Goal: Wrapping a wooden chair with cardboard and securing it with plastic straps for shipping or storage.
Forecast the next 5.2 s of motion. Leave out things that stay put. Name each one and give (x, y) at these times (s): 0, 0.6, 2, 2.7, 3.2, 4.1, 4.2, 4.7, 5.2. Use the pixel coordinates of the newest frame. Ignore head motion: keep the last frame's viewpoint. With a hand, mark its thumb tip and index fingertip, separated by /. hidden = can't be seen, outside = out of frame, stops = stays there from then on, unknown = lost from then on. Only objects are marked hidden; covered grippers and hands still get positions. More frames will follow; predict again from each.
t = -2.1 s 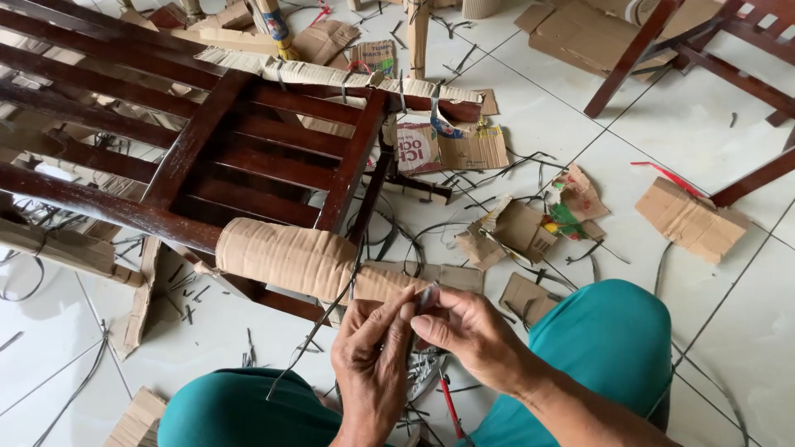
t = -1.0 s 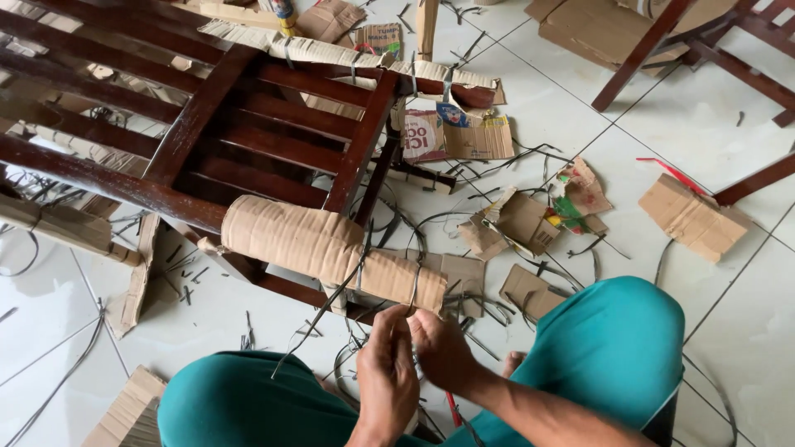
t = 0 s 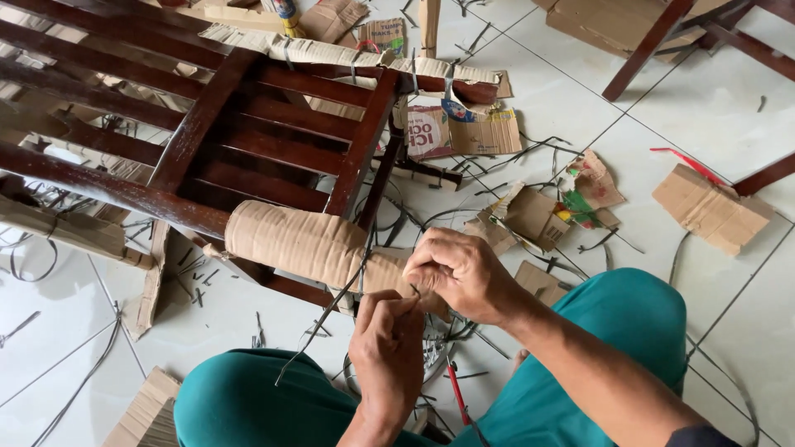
short dark plastic strap: (414, 289) (420, 287) (426, 274) (424, 270) (431, 260) (443, 257) (443, 257) (437, 255) (424, 258)
left hand: (419, 304)/(415, 305) (423, 308)/(414, 309) (407, 294)/(415, 293) (412, 287)/(414, 292) (417, 255)/(413, 269) (444, 272)/(441, 256) (438, 263)/(440, 261) (431, 255)/(424, 270) (422, 251)/(417, 251)
right hand: (403, 275)/(408, 274) (408, 277)/(413, 281) (440, 236)/(459, 256) (419, 227)/(434, 239) (423, 223)/(434, 240) (445, 237)/(452, 250) (439, 239)/(427, 241) (439, 248)/(446, 258) (424, 267)/(422, 250)

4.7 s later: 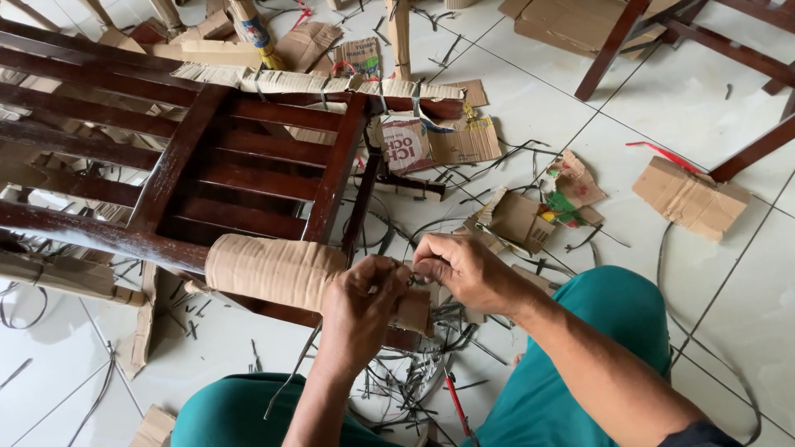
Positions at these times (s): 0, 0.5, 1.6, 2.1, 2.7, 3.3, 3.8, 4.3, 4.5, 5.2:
red utility knife: (452, 395) (452, 395) (452, 395) (452, 395) (452, 395) (452, 395) (465, 397) (480, 351) (488, 328) (513, 189)
short dark plastic strap: (411, 273) (398, 277) (401, 284) (397, 294) (400, 290) (396, 304) (396, 304) (413, 290) (420, 285) (398, 303)
left hand: (405, 273)/(400, 289) (397, 270)/(393, 270) (415, 298)/(400, 290) (373, 315)/(374, 318) (388, 313)/(387, 315) (393, 364)/(390, 377) (380, 335)/(355, 321) (412, 296)/(399, 281) (410, 303)/(424, 291) (405, 294)/(404, 291)
right hand: (412, 265)/(422, 275) (398, 286)/(396, 269) (401, 282)/(408, 292) (413, 250)/(421, 274) (395, 239)/(406, 258) (463, 268)/(473, 280) (454, 416)/(478, 416) unknown

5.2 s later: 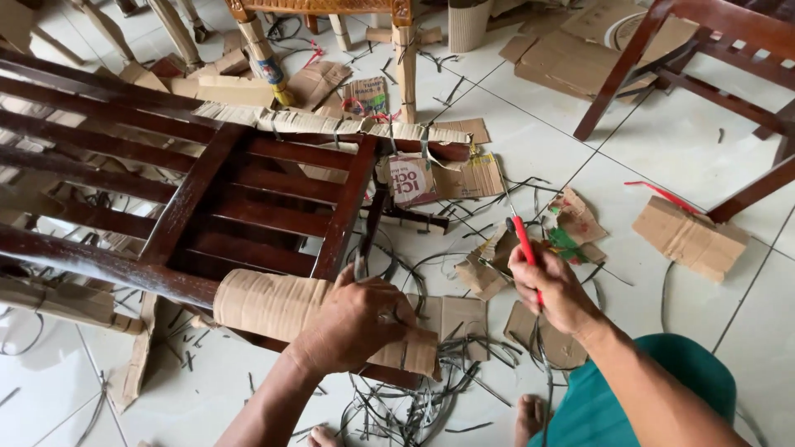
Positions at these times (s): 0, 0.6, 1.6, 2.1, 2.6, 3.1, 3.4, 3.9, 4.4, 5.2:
red utility knife: (520, 233) (475, 349) (449, 257) (407, 299) (412, 318) (402, 315) (365, 304) (386, 267) (406, 316) (354, 280)
knotted dark plastic strap: (350, 325) (350, 325) (350, 325) (342, 320) (346, 319) (344, 320) (344, 330) (334, 323) (351, 327) (351, 321)
left hand: (411, 333)/(409, 329) (404, 302)/(411, 277) (239, 276)/(236, 264) (330, 309)/(334, 317) (358, 277)/(372, 289) (338, 281)/(361, 292) (341, 278)/(365, 295) (275, 298)/(317, 307) (360, 300)/(358, 297) (375, 311)/(386, 304)
right hand: (515, 271)/(516, 271) (515, 368)/(495, 349) (478, 279)/(475, 280) (471, 316)/(456, 296) (480, 338)/(464, 326) (466, 343)/(453, 330) (435, 330)/(430, 315) (464, 288)/(450, 280) (473, 322)/(466, 319) (418, 301)/(417, 295)

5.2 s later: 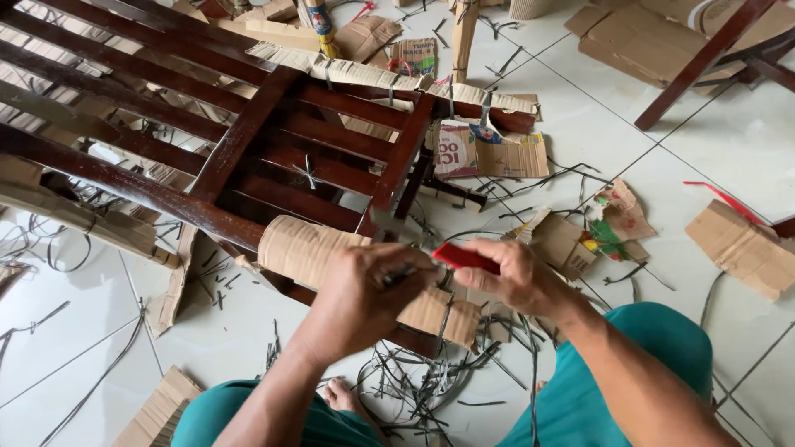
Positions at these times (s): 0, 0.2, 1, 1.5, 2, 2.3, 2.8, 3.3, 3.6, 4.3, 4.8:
red utility knife: (447, 255) (491, 230) (468, 364) (466, 378) (457, 416) stops
thin grey plastic strap scrap: hidden hidden hidden hidden hidden hidden hidden hidden hidden (498, 364) (487, 348)
left hand: (427, 288)/(438, 282) (470, 398)/(481, 373) (327, 259)/(324, 248) (326, 263)/(327, 241) (331, 249)/(326, 242) (328, 251)/(327, 242) (325, 253)/(326, 244) (322, 249)/(322, 241) (324, 250)/(324, 240) (313, 247)/(322, 239) (312, 250)/(321, 236)
right hand: (463, 283)/(459, 277) (485, 255)/(485, 260) (458, 374)/(469, 372) (463, 390)/(471, 392) (479, 366)/(479, 364) (523, 329)/(522, 323) (538, 266)/(534, 263) (611, 267)/(607, 270) (553, 307)/(550, 307) (479, 330)/(484, 329) (497, 335)/(498, 335)

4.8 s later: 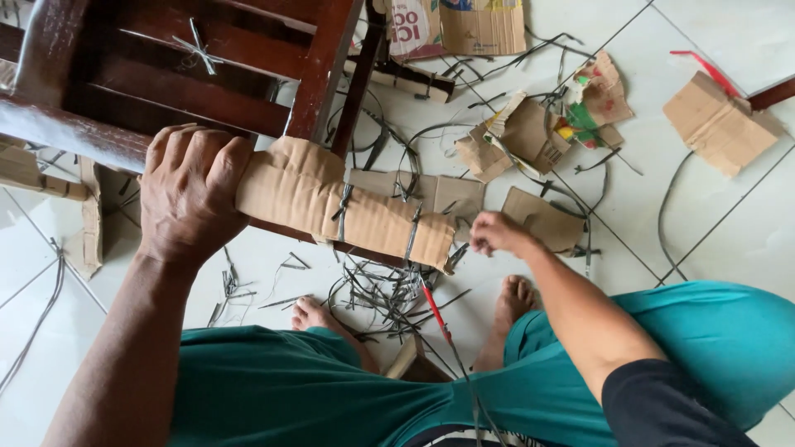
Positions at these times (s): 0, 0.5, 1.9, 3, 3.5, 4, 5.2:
thin grey plastic strap scrap: (462, 248) (549, 154) (458, 150) (318, 306) (452, 231) (510, 217) hidden
flat grey plastic strap: hidden hidden (361, 311) (266, 387) (180, 324) (390, 208) hidden
left hand: (238, 160)/(245, 140) (236, 171)/(249, 140) (339, 298)/(343, 294) (199, 377)/(211, 382) outside (146, 366)/(158, 333) (70, 311)/(71, 307)
right hand: (472, 234)/(472, 234) (552, 115)/(552, 113) (501, 106)/(486, 111) (341, 394)/(364, 396) (544, 243)/(518, 231) (479, 113)/(465, 116) (310, 333)/(311, 340)

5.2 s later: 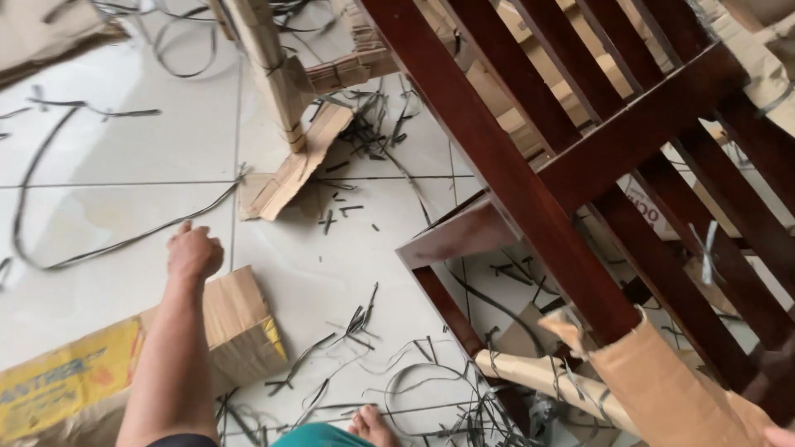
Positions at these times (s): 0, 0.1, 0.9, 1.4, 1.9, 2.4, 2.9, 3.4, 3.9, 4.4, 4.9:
long dark plastic strap: (68, 261) (68, 261) (151, 259) outside outside outside outside (753, 391) (765, 413) (757, 395) outside
left hand: (212, 237)/(209, 228) (214, 230)/(206, 211) (291, 253)/(289, 251) outside outside (570, 357)/(588, 372) (562, 337)/(577, 319) (584, 362)/(547, 294) (591, 357)/(557, 318) (571, 351)/(531, 304) outside
right hand: (367, 403)/(364, 412) (364, 406)/(364, 416) outside outside outside outside outside (736, 344)/(725, 345) (728, 347)/(711, 340) (748, 341)/(735, 338) (779, 382)/(741, 356)

